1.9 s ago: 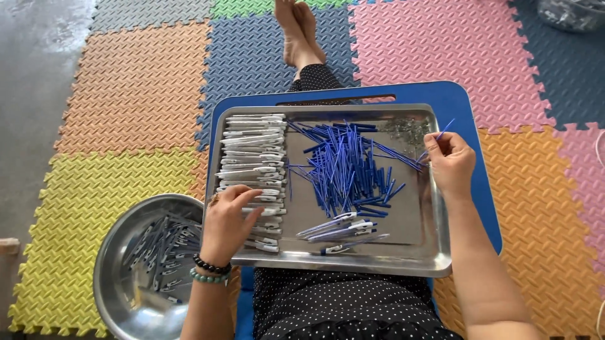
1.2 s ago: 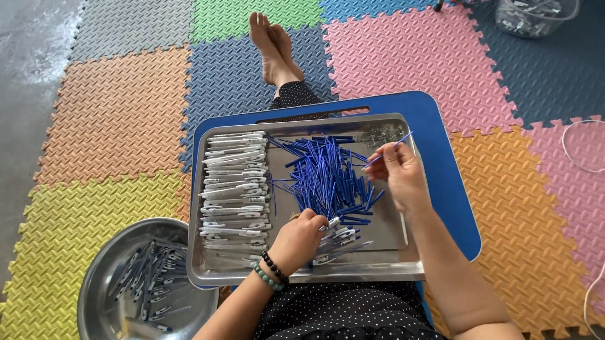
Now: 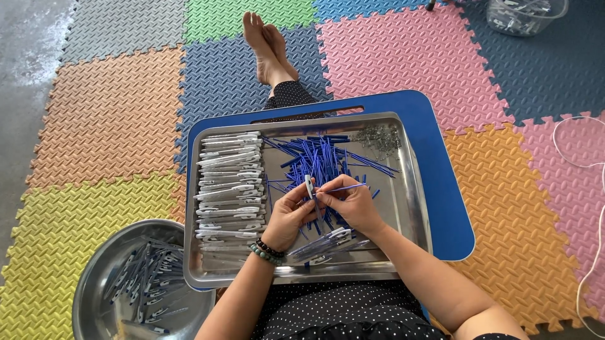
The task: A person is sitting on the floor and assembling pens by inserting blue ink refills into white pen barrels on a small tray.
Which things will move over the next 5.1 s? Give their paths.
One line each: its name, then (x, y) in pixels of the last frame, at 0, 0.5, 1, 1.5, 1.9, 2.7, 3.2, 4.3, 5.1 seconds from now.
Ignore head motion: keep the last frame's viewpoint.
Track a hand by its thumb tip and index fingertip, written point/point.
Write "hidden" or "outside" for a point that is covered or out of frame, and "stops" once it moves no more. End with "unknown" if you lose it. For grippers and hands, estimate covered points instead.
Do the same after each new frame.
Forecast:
white pen barrel: (314, 200) (314, 200) (314, 200) (320, 215) (326, 225) (325, 228) (318, 228) (314, 230) (306, 223)
thin blue ink refill: hidden hidden hidden hidden hidden hidden hidden (336, 186) (346, 178)
left hand: (311, 202)/(310, 181) (314, 201)/(311, 180) (313, 201)/(309, 179) (319, 214)/(320, 189) (325, 225)/(330, 203) (324, 223)/(328, 194) (319, 213)/(326, 202) (315, 212)/(320, 203) (308, 209)/(315, 202)
right hand: (317, 196)/(321, 191) (315, 197)/(321, 193) (321, 194)/(326, 176) (330, 183)/(327, 183) (333, 183)/(332, 194) (337, 183)/(336, 184) (332, 189)/(325, 200) (337, 187)/(329, 188) (354, 171)/(347, 172)

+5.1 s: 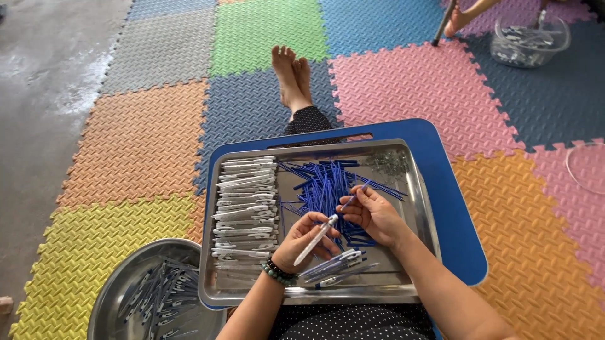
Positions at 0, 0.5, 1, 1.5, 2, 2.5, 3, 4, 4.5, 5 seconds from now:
white pen barrel: (316, 240) (307, 230) (311, 233) (319, 238) (268, 214) hidden hidden hidden hidden hidden
white pen barrel: hidden hidden hidden hidden hidden hidden (338, 256) (320, 215) (324, 217) (325, 217)
thin blue ink refill: (354, 196) (397, 160) (412, 154) (416, 151) (424, 155) (425, 154) (424, 154) (352, 192) (348, 198) (346, 209)
left hand: (318, 226)/(324, 219) (310, 218)/(319, 213) (315, 220)/(323, 215) (322, 223)/(327, 216) (277, 219)/(278, 199) (275, 237)/(278, 226) (342, 266)/(336, 254) (321, 218)/(323, 199) (322, 218)/(325, 203) (323, 219)/(323, 205)
right hand: (362, 189)/(355, 191) (398, 159)/(398, 157) (411, 149)/(410, 152) (417, 147)/(414, 149) (425, 152)/(423, 152) (425, 149)/(421, 151) (430, 149)/(421, 153) (338, 199)/(342, 193) (327, 208)/(333, 204) (324, 213)/(328, 210)

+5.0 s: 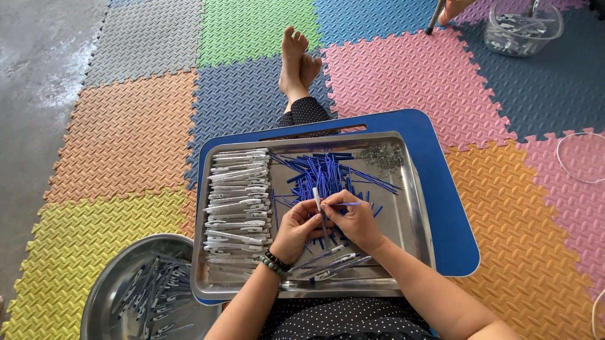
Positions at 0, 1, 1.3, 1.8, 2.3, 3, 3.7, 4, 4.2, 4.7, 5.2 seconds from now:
white pen barrel: (320, 212) (327, 227) (327, 232) (324, 235) (325, 235) (321, 238) (314, 237) (305, 231) (303, 231) (305, 231) (292, 201)
thin blue ink refill: hidden hidden hidden hidden hidden (337, 195) (343, 189) (350, 183) (396, 151) (414, 144) (421, 147)
short dark blue tube: hidden hidden hidden (337, 199) (338, 200) (366, 185) hidden hidden hidden hidden hidden
left hand: (319, 215)/(319, 200) (324, 231)/(330, 214) (324, 232)/(330, 215) (321, 232)/(329, 215) (322, 233)/(331, 217) (321, 236)/(329, 207) (314, 223)/(321, 210) (309, 217)/(316, 211) (309, 217)/(315, 211) (309, 217)/(315, 211) (292, 201)/(289, 182)
right hand: (320, 209)/(323, 206) (333, 192)/(334, 202) (336, 193)/(333, 200) (339, 192)/(330, 194) (341, 191)/(334, 192) (375, 170)/(367, 170) (347, 184)/(341, 189) (351, 179)/(350, 181) (388, 149)/(390, 152) (408, 140)/(408, 142) (413, 145)/(415, 146)

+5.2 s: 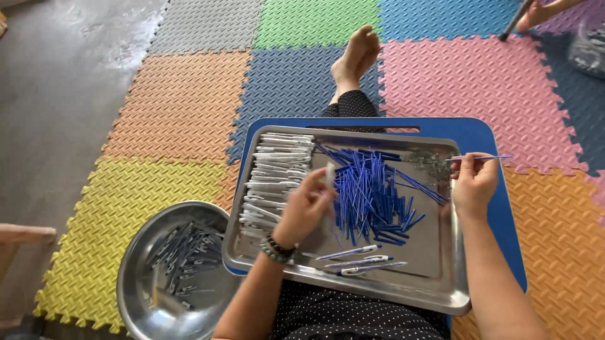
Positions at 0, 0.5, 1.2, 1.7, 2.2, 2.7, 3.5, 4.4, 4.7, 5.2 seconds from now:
white pen barrel: (348, 252) (348, 252) (348, 252) (348, 252) (348, 252) (366, 253) (353, 208) (354, 208) (353, 207) (357, 214)
thin blue ink refill: (478, 158) (479, 157) (475, 155) (474, 155) (472, 157) (475, 158) (383, 191) (380, 201) (372, 217) hidden
left hand: (330, 193)/(330, 173) (292, 198)/(289, 176) (301, 207)/(287, 182) (329, 233)/(322, 211) (341, 212)/(331, 184) (357, 256)/(356, 249) (348, 206)/(353, 192) (349, 206)/(352, 193) (350, 206)/(352, 193) (352, 214)/(356, 202)
right hand: (470, 155)/(472, 156) (469, 155)/(470, 155) (466, 153)/(467, 155) (467, 152)/(466, 154) (465, 155)/(465, 157) (465, 158)/(465, 158) (362, 196)/(366, 193) (357, 205)/(359, 200) (356, 205)/(353, 198) (370, 193)/(367, 184)

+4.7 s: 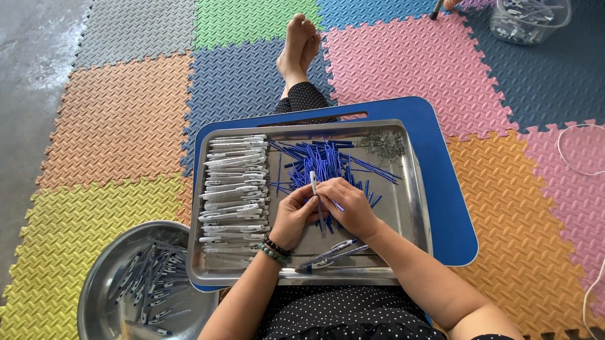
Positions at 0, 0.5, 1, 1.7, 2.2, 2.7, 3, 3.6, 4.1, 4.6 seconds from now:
white pen barrel: (317, 196) (320, 203) (327, 219) (325, 219) (324, 221) (325, 220) (327, 220) (259, 174) (236, 181) (236, 181)
white pen barrel: (328, 253) (328, 253) (328, 253) (328, 253) (328, 253) (328, 253) (328, 253) (328, 253) (328, 253) (342, 253)
thin blue ink refill: hidden hidden hidden (334, 178) (344, 168) (414, 136) (419, 136) stops
left hand: (315, 197)/(315, 184) (318, 204)/(321, 192) (327, 219)/(332, 208) (324, 215)/(327, 204) (324, 215)/(327, 204) (324, 214)/(327, 203) (326, 214)/(329, 203) (259, 182)/(270, 167) (263, 186)/(271, 173) (340, 256)/(343, 246)
right hand: (319, 195)/(314, 188) (330, 180)/(327, 173) (352, 162)/(342, 166) (341, 170)/(334, 178) (348, 165)/(343, 169) (404, 133)/(410, 136) (410, 132)/(415, 136) (415, 136)/(417, 138) stops

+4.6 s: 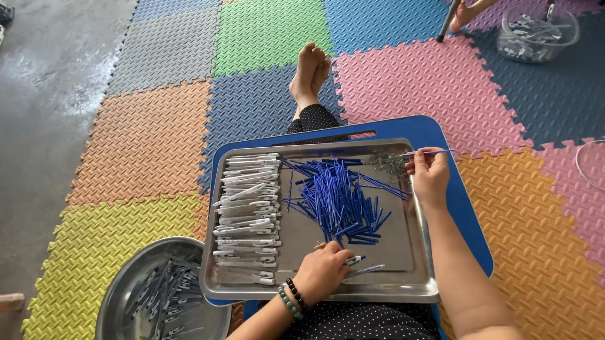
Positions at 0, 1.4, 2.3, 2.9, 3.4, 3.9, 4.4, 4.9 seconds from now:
white pen barrel: (348, 262) (323, 211) (324, 211) (324, 217) (333, 232) (336, 233) (331, 234) (311, 229)
thin blue ink refill: (425, 153) (348, 197) (343, 223) hidden hidden hidden hidden hidden
short dark blue tube: hidden hidden hidden hidden hidden (349, 199) (365, 191) hidden
left hand: (347, 267)/(350, 257) (322, 212)/(322, 196) (325, 214)/(321, 199) (322, 218)/(323, 203) (333, 232)/(337, 216) (337, 235)/(340, 218) (332, 234)/(333, 205) (313, 214)/(322, 206)
right hand: (418, 153)/(420, 152) (327, 207)/(330, 202) (330, 213)/(326, 208) (340, 205)/(344, 171) (341, 191)/(340, 201) (341, 194)/(354, 204) (370, 173)/(374, 183) (340, 192)/(327, 193)

